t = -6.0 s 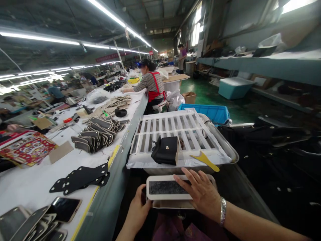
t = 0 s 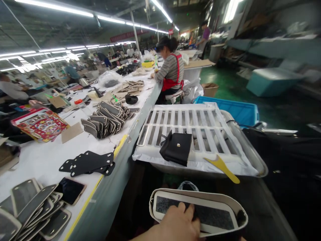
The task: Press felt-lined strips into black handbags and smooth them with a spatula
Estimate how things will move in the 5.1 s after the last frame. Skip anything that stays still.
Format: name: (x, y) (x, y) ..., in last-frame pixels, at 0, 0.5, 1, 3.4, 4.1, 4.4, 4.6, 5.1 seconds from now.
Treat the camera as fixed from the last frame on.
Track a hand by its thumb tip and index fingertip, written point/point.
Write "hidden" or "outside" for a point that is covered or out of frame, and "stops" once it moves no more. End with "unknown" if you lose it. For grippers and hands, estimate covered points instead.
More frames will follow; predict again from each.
black handbag with cream lining: (198, 206) (185, 206) (186, 221) (192, 216) stops
cream strip with grey felt: (196, 214) (185, 215) (187, 213) (192, 210) stops
left hand: (202, 240)/(194, 223) outside/(197, 229) (152, 197)/(147, 191) (153, 199)/(152, 205) (158, 202)/(153, 208) (154, 201)/(151, 208) (158, 200)/(153, 207) (158, 199)/(152, 207)

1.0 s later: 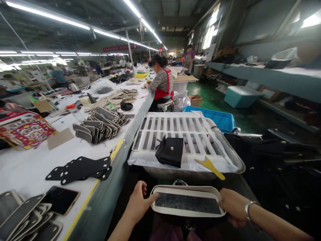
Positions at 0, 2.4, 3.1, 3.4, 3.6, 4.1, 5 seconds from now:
black handbag with cream lining: (187, 209) (190, 206) (192, 206) stops
cream strip with grey felt: (187, 202) (190, 201) (191, 201) stops
left hand: (156, 191)/(150, 188) (155, 194)/(154, 201) (161, 196)/(155, 203) (157, 196)/(154, 203) (160, 195)/(155, 202) (160, 194)/(154, 202) (160, 188)/(155, 202)
right hand: (221, 204)/(224, 214) (227, 202)/(224, 209) stops

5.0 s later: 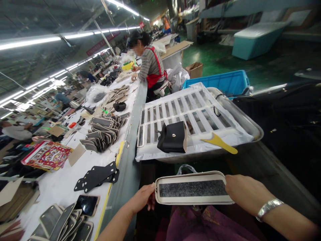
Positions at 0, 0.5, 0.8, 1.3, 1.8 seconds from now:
black handbag with cream lining: (193, 193) (192, 195) (190, 193) (183, 190) (182, 190)
cream strip with grey felt: (192, 188) (192, 191) (190, 189) (184, 193) (183, 192)
left hand: (156, 183)/(155, 197) (158, 190)/(152, 198) (158, 189)/(152, 194) (212, 218)/(217, 198) (212, 208)/(220, 192)

